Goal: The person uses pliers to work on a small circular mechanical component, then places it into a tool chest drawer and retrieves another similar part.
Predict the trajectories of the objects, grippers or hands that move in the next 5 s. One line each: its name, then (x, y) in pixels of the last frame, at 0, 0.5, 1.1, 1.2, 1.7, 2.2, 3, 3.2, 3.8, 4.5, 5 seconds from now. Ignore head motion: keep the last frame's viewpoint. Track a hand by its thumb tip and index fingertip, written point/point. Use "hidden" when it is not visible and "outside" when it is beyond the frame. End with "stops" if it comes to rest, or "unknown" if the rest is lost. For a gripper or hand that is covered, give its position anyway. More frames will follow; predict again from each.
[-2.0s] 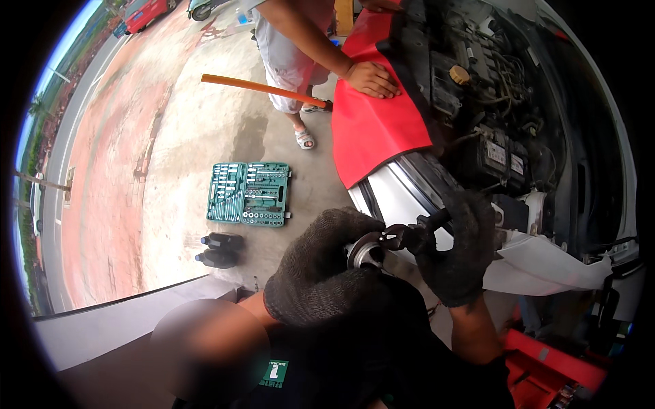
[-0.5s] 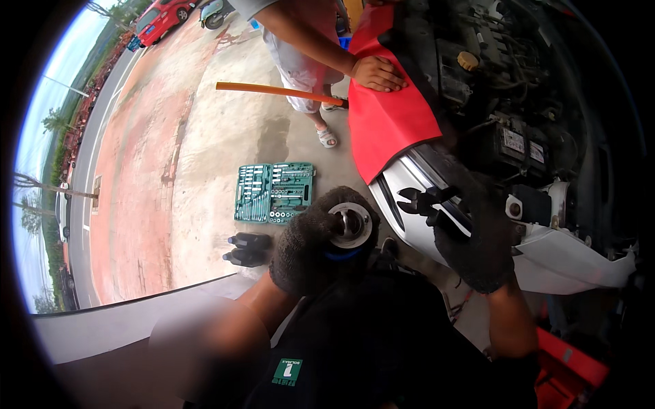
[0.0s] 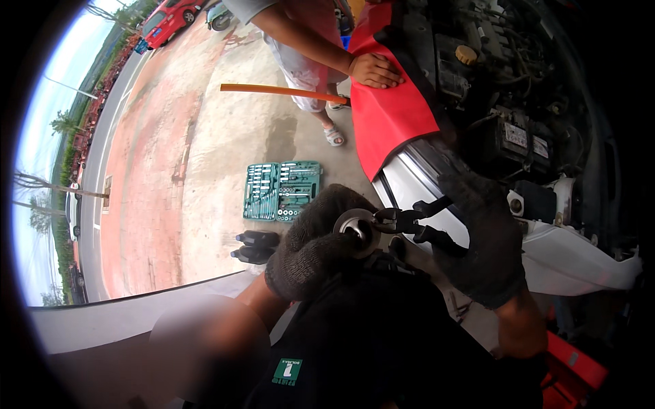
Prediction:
headlight bulb with round metal flange and blue ring: (356, 233) (375, 235) (405, 202) (398, 203) (373, 203) (356, 212) (368, 222) (370, 223) (373, 224) (378, 225) (366, 196)
black diagonal cutting pliers: (418, 223) (431, 227) (434, 194) (426, 196) (402, 198) (403, 194) (420, 198) (417, 197) (429, 213) (417, 216) (428, 203)
left hand: (358, 239)/(370, 218) (383, 238)/(384, 226) (398, 194)/(408, 172) (392, 190)/(402, 168) (368, 185)/(372, 176) (358, 184)/(362, 184) (374, 206)/(373, 193) (372, 201)/(369, 178) (380, 222)/(384, 186) (381, 204)/(387, 191) (391, 212)/(396, 188)
right hand: (429, 235)/(451, 181) (467, 220)/(463, 168) (456, 206)/(457, 172) (440, 219)/(442, 181) (398, 236)/(409, 189) (433, 207)/(428, 143) (447, 196)/(434, 133) (438, 210)/(440, 153) (450, 213)/(454, 151) (421, 226)/(439, 186) (438, 201)/(436, 177)

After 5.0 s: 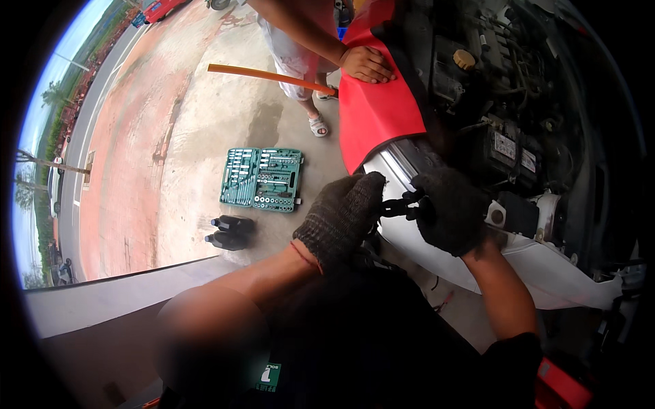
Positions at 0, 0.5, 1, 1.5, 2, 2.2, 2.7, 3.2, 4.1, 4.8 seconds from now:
headlight bulb with round metal flange and blue ring: (343, 195) (337, 171) (285, 186) (238, 210) (249, 203) (255, 199) (280, 183) (270, 187) (285, 188) (282, 193)
black diagonal cutting pliers: (407, 207) (417, 183) (407, 231) (365, 229) (299, 197) (315, 207) (341, 221) (321, 212) stops
left hand: (368, 212)/(376, 189) (348, 161)/(348, 165) (293, 176)/(308, 179) (246, 205)/(258, 200) (240, 174)/(269, 176) (269, 177)/(281, 183) (261, 145)/(315, 158) (254, 159)/(295, 154) (286, 174)/(304, 157) (279, 169)/(301, 160)
right hand: (419, 206)/(419, 182) (424, 192)/(423, 181) (391, 235)/(394, 232) (349, 244)/(351, 233) (279, 230)/(290, 196) (304, 244)/(312, 211) (328, 250)/(347, 208) (319, 235)/(329, 194) (323, 233)/(330, 196) (323, 228)/(330, 200)

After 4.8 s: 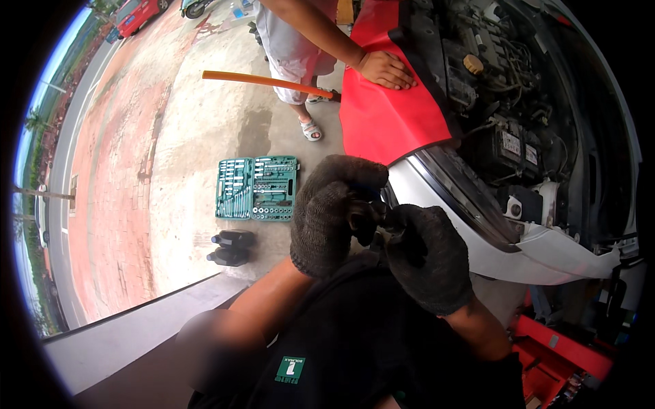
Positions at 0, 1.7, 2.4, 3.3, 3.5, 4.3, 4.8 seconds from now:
headlight bulb with round metal flange and blue ring: (361, 215) (361, 203) (351, 198) (360, 183) (344, 180) (423, 211) (516, 288)
black diagonal cutting pliers: (392, 225) (399, 216) (397, 210) (397, 206) (405, 201) (474, 277) (489, 297)
left hand: (359, 191)/(374, 178) (364, 193)/(360, 178) (356, 178)/(357, 161) (359, 178)/(353, 153) (345, 157)/(344, 141) (435, 229)/(451, 196) (518, 291)/(518, 284)
right hand: (393, 243)/(400, 215) (408, 226)/(410, 201) (410, 237)/(413, 193) (403, 217)/(408, 190) (406, 228)/(411, 197) (431, 327)/(414, 284) (477, 303)/(480, 296)

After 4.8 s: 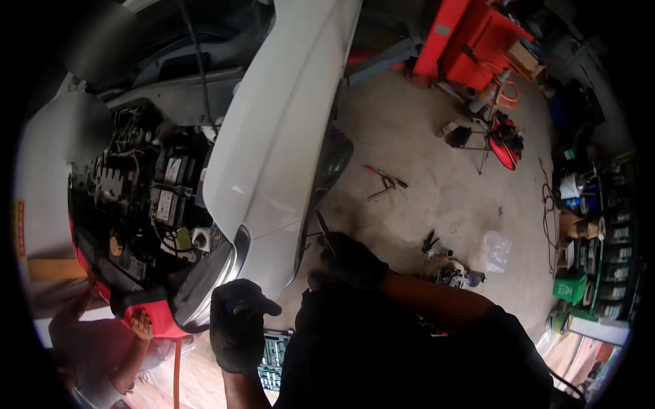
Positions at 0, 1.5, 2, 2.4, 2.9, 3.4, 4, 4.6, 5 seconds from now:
headlight bulb with round metal flange and blue ring: (243, 309) (565, 161) (581, 146) hidden hidden hidden hidden hidden hidden
black diagonal cutting pliers: (324, 231) hidden hidden (588, 141) (551, 47) (512, 14) stops
red-handled slip-joint pliers: hidden hidden hidden hidden hidden hidden hidden (505, 46) (536, 33)
left hand: (247, 306)/(247, 292) (567, 154)/(566, 160) (581, 142)/(580, 146) (577, 119)/(574, 117) (560, 71)/(555, 72) (549, 60)/(545, 63) (554, 58)/(550, 58) (554, 58)/(551, 59) (550, 50)/(547, 46)
right hand: (324, 259)/(323, 243) (525, 245)/(522, 251) (547, 215)/(544, 218) (588, 144)/(587, 144) (554, 53)/(548, 47) (513, 18)/(510, 11) (500, 48)/(498, 49) (509, 47)/(505, 46) (538, 34)/(533, 35)

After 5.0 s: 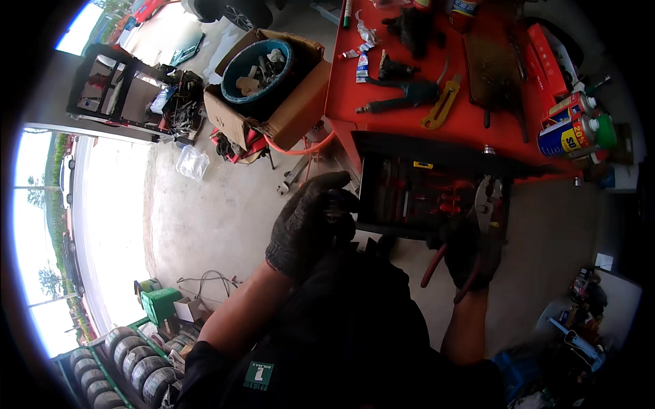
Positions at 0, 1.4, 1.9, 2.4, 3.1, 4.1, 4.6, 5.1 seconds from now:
headlight bulb with round metal flange and blue ring: hidden hidden hidden hidden (258, 247) (252, 239) (248, 235) (256, 236)
red-handled slip-joint pliers: (477, 227) (300, 261) (313, 259) (316, 251) (312, 257) (319, 238) (302, 244) (314, 247)
left hand: (344, 219)/(344, 182) (228, 239)/(220, 208) (239, 236)/(240, 209) (256, 228)/(257, 219) (249, 241)/(248, 213) (262, 218)/(264, 206) (241, 228)/(236, 209) (254, 233)/(249, 218)
right hand: (475, 238)/(459, 205) (345, 306)/(311, 276) (350, 297)/(324, 269) (353, 281)/(333, 263) (350, 303)/(324, 272) (352, 273)/(334, 251) (344, 287)/(315, 258) (348, 284)/(327, 261)

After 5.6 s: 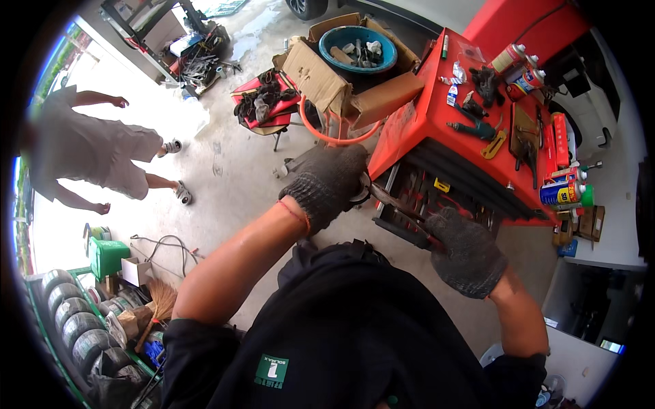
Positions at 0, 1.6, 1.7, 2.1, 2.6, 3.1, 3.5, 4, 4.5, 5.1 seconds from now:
headlight bulb with round metal flange and blue ring: (359, 190) (394, 193) (394, 193) (393, 191) (393, 188) (410, 184) (400, 164) (388, 144) (392, 154) (415, 214)
red-handled slip-joint pliers: (407, 215) (410, 256) (411, 256) (407, 250) (403, 239) (412, 238) (411, 240) (425, 229) (467, 216) (435, 144)
left hand: (348, 191)/(364, 161) (385, 204)/(397, 166) (385, 205)/(398, 168) (389, 207)/(407, 183) (386, 179)/(396, 164) (399, 195)/(413, 167) (401, 192)/(419, 171) (380, 127)/(389, 120) (381, 130)/(395, 142) (419, 174)/(418, 187)
right hand: (436, 250)/(426, 229) (419, 304)/(407, 279) (419, 304)/(408, 280) (412, 283)/(412, 275) (403, 279)/(398, 268) (415, 285)/(405, 255) (409, 278)/(408, 262) (416, 271)/(412, 252) (442, 259)/(443, 241) (425, 209)/(433, 191)

